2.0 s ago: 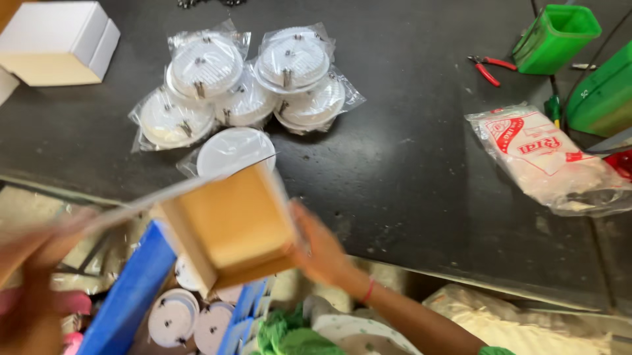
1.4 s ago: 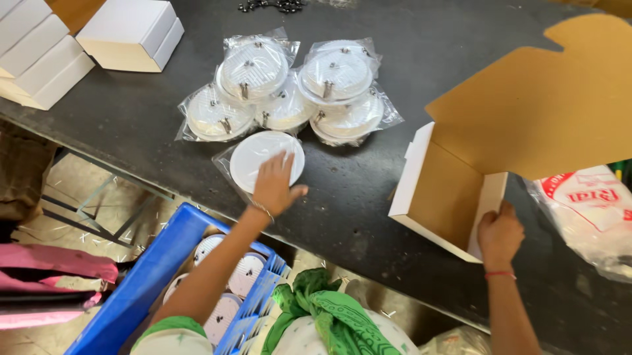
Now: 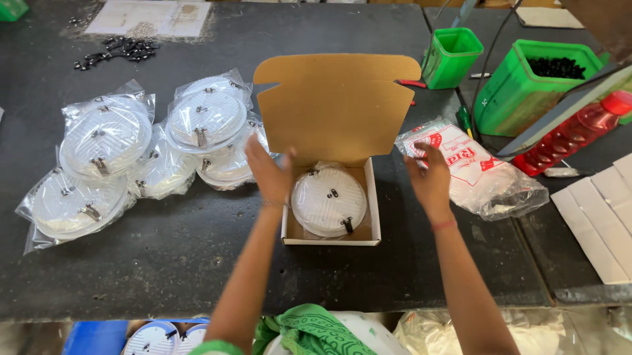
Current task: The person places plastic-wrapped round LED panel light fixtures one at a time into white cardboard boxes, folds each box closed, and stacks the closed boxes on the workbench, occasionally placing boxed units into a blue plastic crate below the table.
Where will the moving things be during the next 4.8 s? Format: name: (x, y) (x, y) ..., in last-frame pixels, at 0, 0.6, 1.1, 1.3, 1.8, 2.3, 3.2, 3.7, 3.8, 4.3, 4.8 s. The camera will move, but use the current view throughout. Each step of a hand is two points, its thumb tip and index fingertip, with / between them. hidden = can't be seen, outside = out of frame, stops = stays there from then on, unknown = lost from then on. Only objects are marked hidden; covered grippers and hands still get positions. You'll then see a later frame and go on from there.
white cardboard box: (331, 197) (329, 200) (329, 216) (333, 205) (339, 179) (337, 174) (341, 173) (342, 174) (343, 176) (341, 175) (335, 174)
left hand: (295, 152)/(263, 132) (292, 149)/(285, 115) (281, 249)/(287, 215) (289, 247)/(289, 211) (292, 161)/(279, 137) (288, 124)/(283, 128) (290, 129)/(284, 130) (290, 138)/(285, 139) (287, 151)/(285, 148) (300, 163)/(288, 159) (306, 155)/(296, 138)
right hand: (407, 158)/(416, 146) (385, 154)/(393, 126) (374, 263)/(375, 221) (367, 257)/(375, 217) (403, 166)/(414, 145) (416, 144)/(418, 144) (411, 155)/(416, 139) (415, 160)/(417, 144) (413, 167)/(415, 151) (319, 216)/(321, 206) (308, 267)/(308, 265)

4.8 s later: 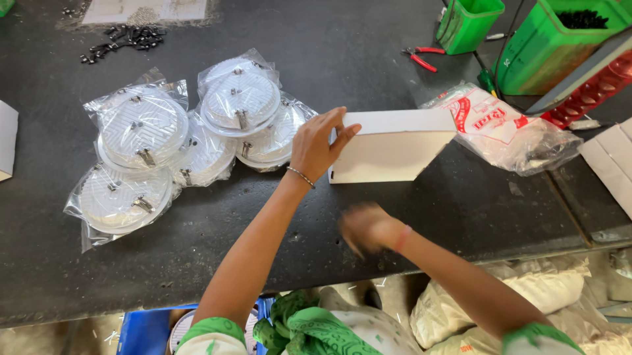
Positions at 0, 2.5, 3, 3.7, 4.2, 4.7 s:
white cardboard box: (387, 145) outside outside hidden hidden hidden
right hand: (354, 239)/(353, 238) outside outside (394, 232)/(383, 221) (280, 279)/(255, 254) (276, 272)/(253, 250)

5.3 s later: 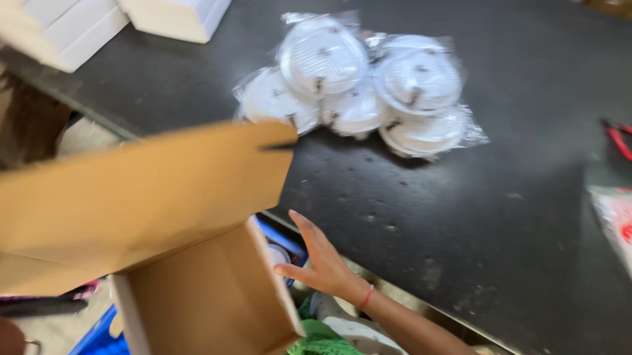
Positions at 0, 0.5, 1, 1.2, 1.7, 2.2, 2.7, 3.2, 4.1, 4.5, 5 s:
white cardboard box: (197, 281) (459, 228) (489, 224) (503, 226) (508, 223) (508, 223) (489, 215) (485, 227) (501, 221) (541, 176) (543, 173)
plastic-wrapped round LED light: (419, 79) (419, 79) (419, 79) (414, 80) (421, 171) (536, 236) (506, 233) (506, 233) hidden hidden hidden
left hand: (43, 249)/(21, 251) (412, 113)/(396, 92) (408, 108)/(398, 73) (410, 125)/(416, 83) (400, 221)/(425, 204) (475, 198)/(478, 174) (496, 117)/(494, 100) (448, 183)/(481, 167) (454, 202)/(465, 163) (519, 144)/(521, 120) (545, 106)/(536, 101)
right hand: (281, 269)/(296, 214) (477, 224)/(471, 215) (537, 235)/(551, 226) (549, 232)/(570, 224) (458, 211)/(444, 201) (557, 243)/(583, 239) (622, 188)/outside (581, 269)/(584, 235) (572, 281)/(585, 253) outside outside

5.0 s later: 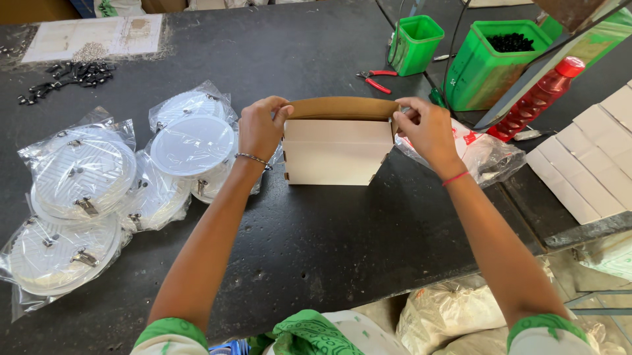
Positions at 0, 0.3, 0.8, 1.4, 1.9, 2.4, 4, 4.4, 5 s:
white cardboard box: (336, 146) (337, 147) (337, 152) (343, 146) (343, 144) (338, 147) outside hidden hidden
left hand: (290, 106)/(285, 105) (292, 107)/(287, 105) (290, 147)/(287, 134) (330, 124)/(318, 109) (333, 122)/(321, 119) (334, 145)/(318, 111) outside outside outside
right hand: (397, 116)/(397, 103) (398, 122)/(398, 106) (386, 157)/(391, 137) (318, 187)/(324, 174) (297, 206)/(293, 191) (310, 238)/(312, 240) unknown

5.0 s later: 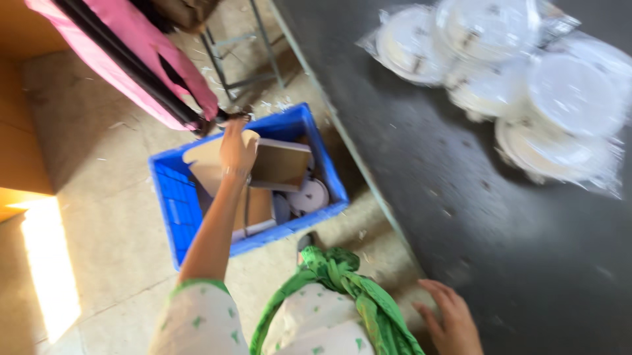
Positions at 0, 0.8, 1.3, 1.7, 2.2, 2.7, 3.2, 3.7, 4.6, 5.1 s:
white cardboard box: (262, 165) (251, 145) (414, 155) (565, 300) (573, 265) (589, 270) (576, 271) (575, 274) (511, 283) (553, 283)
plastic-wrapped round LED light: (575, 96) (575, 96) (575, 96) (562, 93) (544, 82) (610, 311) (583, 279) (583, 279) hidden hidden
left hand: (256, 135)/(246, 111) (159, 111)/(163, 95) (380, 2)/outside (535, 83)/(504, 101) (503, 89)/(499, 71) (544, 208)/(599, 201) (625, 174)/outside (627, 202)/outside (464, 241)/(497, 230) (492, 247)/(538, 217)
right hand: (419, 307)/(423, 285) (328, 199)/(348, 172) (454, 219)/(475, 204) outside (613, 340)/(617, 335) outside outside outside outside/(549, 338) outside/(596, 354)

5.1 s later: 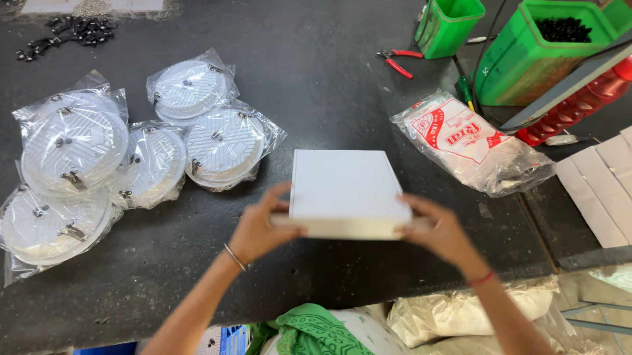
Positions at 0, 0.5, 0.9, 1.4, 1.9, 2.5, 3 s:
white cardboard box: (348, 193) (347, 134) (349, 134) (352, 134) (350, 143) (356, 137) (354, 139)
left hand: (301, 233)/(290, 186) (298, 115)/(288, 106) (302, 75)/(294, 77) (303, 82)/(296, 83) (295, 131)/(296, 119) (304, 105)/(305, 89) (315, 109)/(307, 91)
right hand: (400, 232)/(399, 196) (419, 121)/(414, 102) (417, 101)/(422, 97) (415, 110)/(424, 95) (399, 158)/(414, 133) (298, 152)/(303, 144) (305, 164)/(303, 155)

